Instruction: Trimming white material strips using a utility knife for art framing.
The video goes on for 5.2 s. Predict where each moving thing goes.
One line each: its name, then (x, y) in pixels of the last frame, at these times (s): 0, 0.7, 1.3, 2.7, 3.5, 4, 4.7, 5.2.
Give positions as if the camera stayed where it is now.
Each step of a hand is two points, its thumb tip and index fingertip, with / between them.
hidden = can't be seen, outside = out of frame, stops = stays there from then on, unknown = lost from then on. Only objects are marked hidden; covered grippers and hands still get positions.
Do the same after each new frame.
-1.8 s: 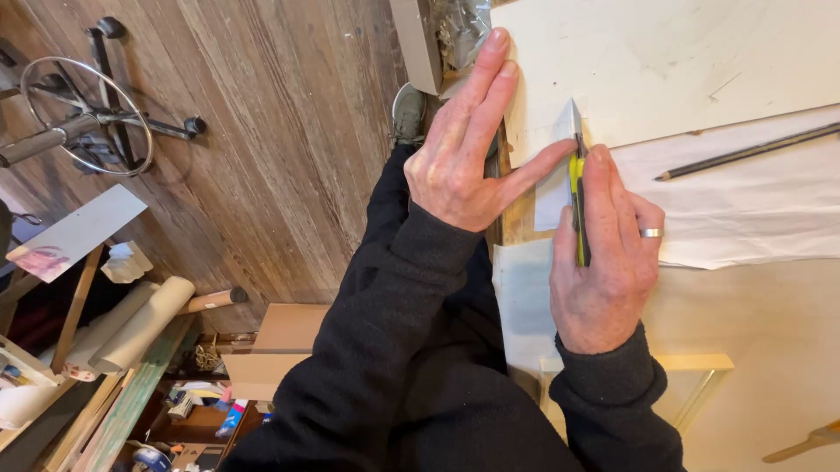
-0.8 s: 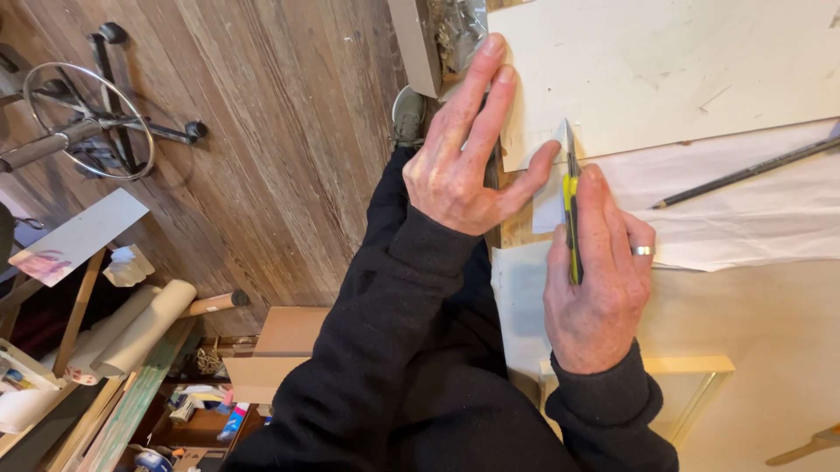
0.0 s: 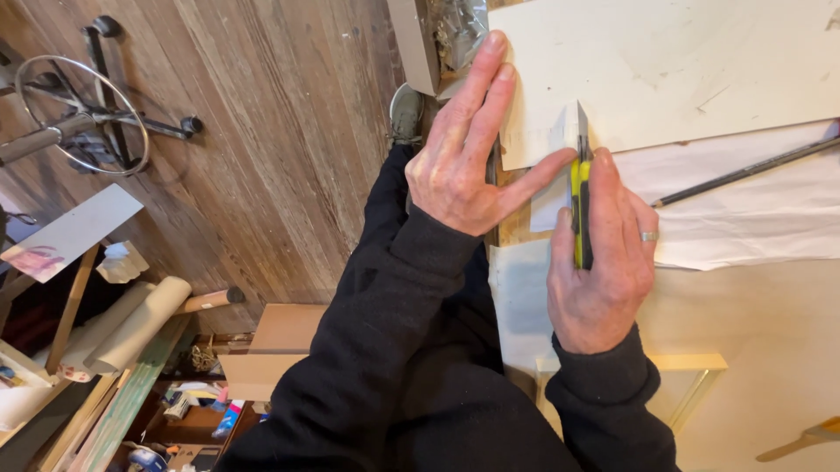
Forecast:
yellow and black utility knife: (581, 199) (570, 199) (571, 198) (607, 236) (739, 274) (764, 242) (816, 129) (816, 129)
left hand: (570, 141)/(508, 67) (564, 141)/(501, 72) (565, 140)/(504, 74) (558, 139)/(515, 70) (652, 263)/(696, 223) (699, 290)/(771, 285) (596, 319)/(705, 301) (582, 249)/(622, 247)
right hand: (567, 220)/(600, 161) (560, 223)/(589, 160) (561, 224)/(589, 160) (585, 262)/(630, 197) (732, 253)/(796, 245) (790, 262)/(836, 251) outside outside

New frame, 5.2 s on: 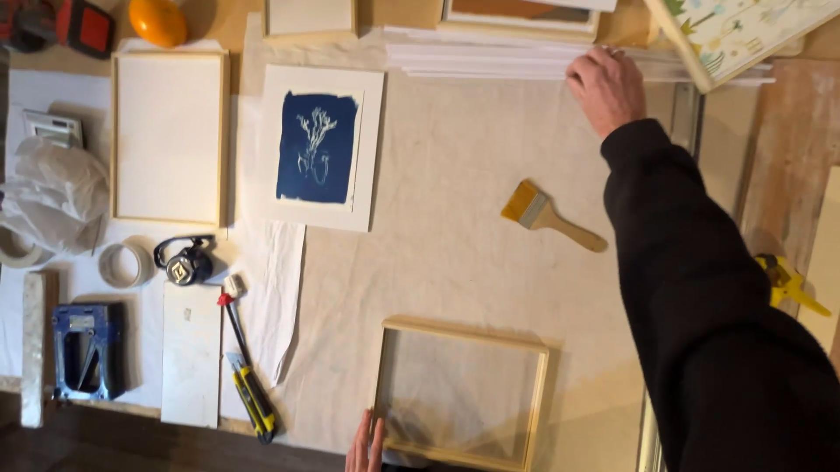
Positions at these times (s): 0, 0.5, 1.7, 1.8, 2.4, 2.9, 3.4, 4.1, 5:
thin white strip: hidden (491, 47) outside outside outside (430, 354) (426, 366) (478, 442) (501, 444)
light wooden picture frame with glass: (458, 396) (458, 396) (458, 396) (458, 396) (458, 396) (430, 376) (419, 366) (450, 368) (450, 368)
left hand: (384, 439)/(380, 420) (436, 466)/(390, 419) outside outside outside/(395, 460) (385, 425)/(341, 394) (374, 427)/(331, 399) (390, 447)/(380, 419) (394, 427)/(399, 420)
right hand: (573, 73)/(579, 72) (513, 53)/(514, 50) outside outside outside (506, 442)/(505, 430) (509, 441)/(509, 434) (512, 452)/(506, 439) (512, 445)/(507, 438)

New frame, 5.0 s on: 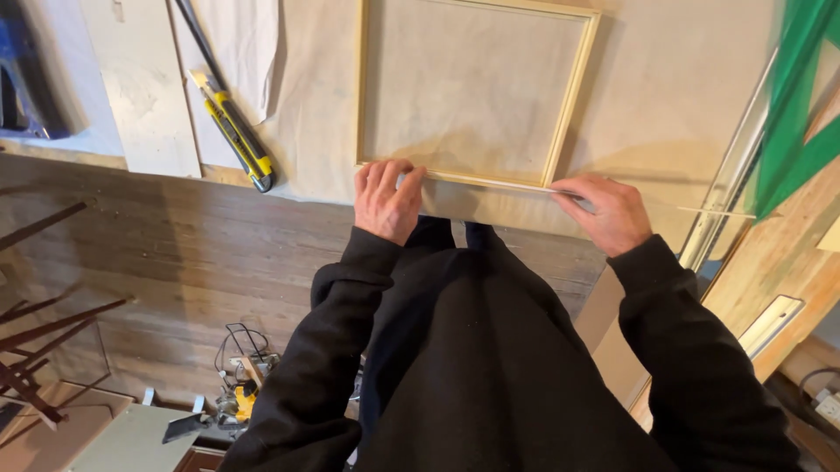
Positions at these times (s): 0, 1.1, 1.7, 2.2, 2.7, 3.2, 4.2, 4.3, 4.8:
yellow and black utility knife: (236, 135) (236, 135) (252, 123) (646, 191) (646, 280) (589, 252) (582, 247) stops
thin white strip: (549, 191) (542, 191) (582, 201) (571, 197) (571, 192) (578, 192) stops
left hand: (418, 178)/(424, 170) (522, 193)/(525, 194) (559, 188)/(559, 186) (558, 205)/(566, 184) (552, 186)/(550, 189) (558, 187)/(559, 189) stops
right hand: (558, 195)/(554, 187) (530, 145)/(528, 134) (258, 168)/(265, 169) (656, 193)/(662, 153) (612, 271)/(635, 256) (561, 244)/(582, 234) (551, 239)/(576, 226) stops

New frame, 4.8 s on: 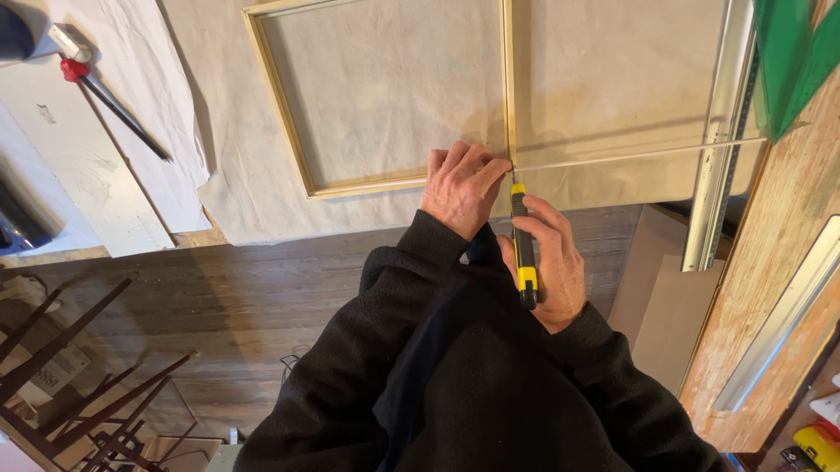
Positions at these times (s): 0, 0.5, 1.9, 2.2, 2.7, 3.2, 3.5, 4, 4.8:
yellow and black utility knife: (522, 241) (523, 247) (501, 273) (489, 263) (477, 258) (479, 256) (477, 255) (475, 258) (486, 247)
thin white strip: (528, 168) (527, 168) (508, 188) (499, 191) (491, 191) (489, 192) (488, 192) (489, 194) (494, 196)
left hand: (502, 164)/(507, 171) (502, 166)/(501, 169) (473, 199)/(478, 192) (470, 205)/(477, 198) (465, 208)/(480, 200) (463, 201)/(478, 200) (463, 201)/(479, 200) (463, 209)/(478, 202) (465, 210)/(477, 203)
right hand: (500, 234)/(516, 216) (502, 236)/(517, 222) (491, 275)/(505, 239) (487, 267)/(500, 233) (481, 261)/(492, 228) (483, 260)/(496, 226) (482, 259)/(493, 227) (476, 260)/(491, 226) (484, 255)/(502, 224)

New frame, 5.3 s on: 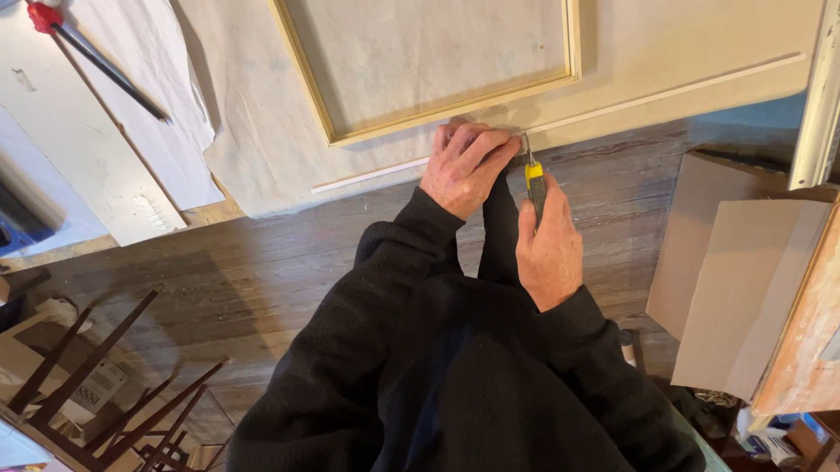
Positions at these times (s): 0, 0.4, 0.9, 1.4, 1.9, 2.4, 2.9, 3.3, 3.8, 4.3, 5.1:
yellow and black utility knife: (535, 189) (540, 190) (537, 179) (536, 179) (540, 180) (539, 183) (540, 181) (544, 183) (557, 199) (630, 118) outside
thin white strip: (541, 127) (544, 134) (545, 129) (541, 127) (422, 161) (419, 162) (420, 167) (416, 169) (397, 183) (402, 241) (492, 254)
thin white strip offcut: hidden hidden hidden hidden (670, 100) (670, 100) (670, 100) (670, 100) (670, 100) (703, 90) outside
left hand: (508, 146)/(519, 143) (505, 155)/(520, 145) (493, 174)/(541, 147) (497, 173)/(541, 147) (499, 174)/(540, 148) (494, 181)/(538, 149) (496, 167)/(520, 139) (486, 142)/(491, 148) (463, 155)/(466, 162) (447, 220)/(458, 215) (502, 241)/(505, 221)
right hand: (528, 203)/(544, 175) (527, 203)/(544, 181) (526, 196)/(542, 181) (527, 195)/(542, 180) (529, 196)/(543, 182) (529, 198)/(544, 183) (529, 197)/(548, 183) (531, 197)/(547, 184) (541, 208)/(561, 188) (627, 134)/(626, 100) (750, 17)/outside

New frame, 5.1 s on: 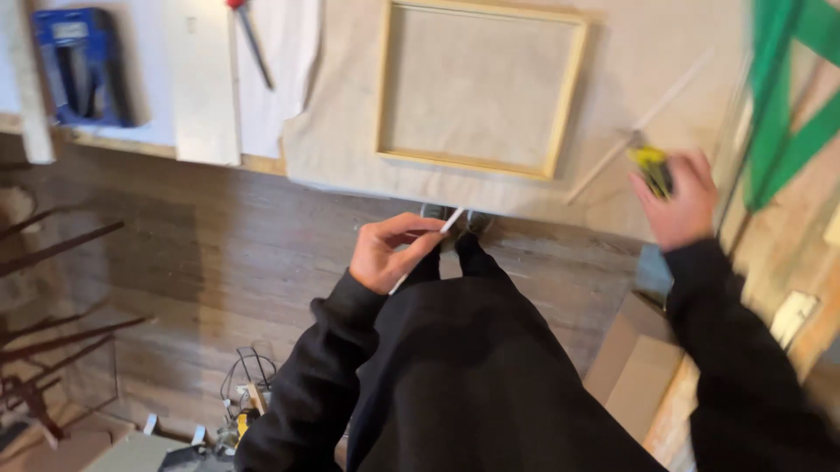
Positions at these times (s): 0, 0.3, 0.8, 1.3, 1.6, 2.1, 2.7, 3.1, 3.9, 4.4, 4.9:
yellow and black utility knife: (651, 168) (596, 204) (352, 196) (217, 219) (155, 222) (154, 224) (142, 226) (136, 230) (135, 227) (123, 228) (121, 233)
thin white strip: (428, 249) (446, 255) (322, 286) (217, 294) (178, 302) (171, 298) (163, 304) (157, 303) (146, 272) (130, 263) (132, 264)
left hand: (437, 242)/(444, 230) (455, 219)/(464, 205) (335, 249)/(340, 232) (224, 262)/(231, 245) (194, 263)/(202, 245) (182, 265)/(188, 247) (174, 271)/(182, 252) (170, 272)/(177, 253) (163, 268)/(165, 254) (149, 270)/(149, 257) (152, 269)/(152, 255)
right hand: (636, 175)/(661, 167) (546, 208)/(564, 204) (311, 220)/(339, 203) (195, 239)/(213, 219) (136, 238)/(155, 226) (138, 244)/(151, 228) (125, 251)/(141, 231) (121, 254)/(135, 230) (121, 255)/(134, 232) (108, 251)/(125, 236) (105, 251)/(122, 237)

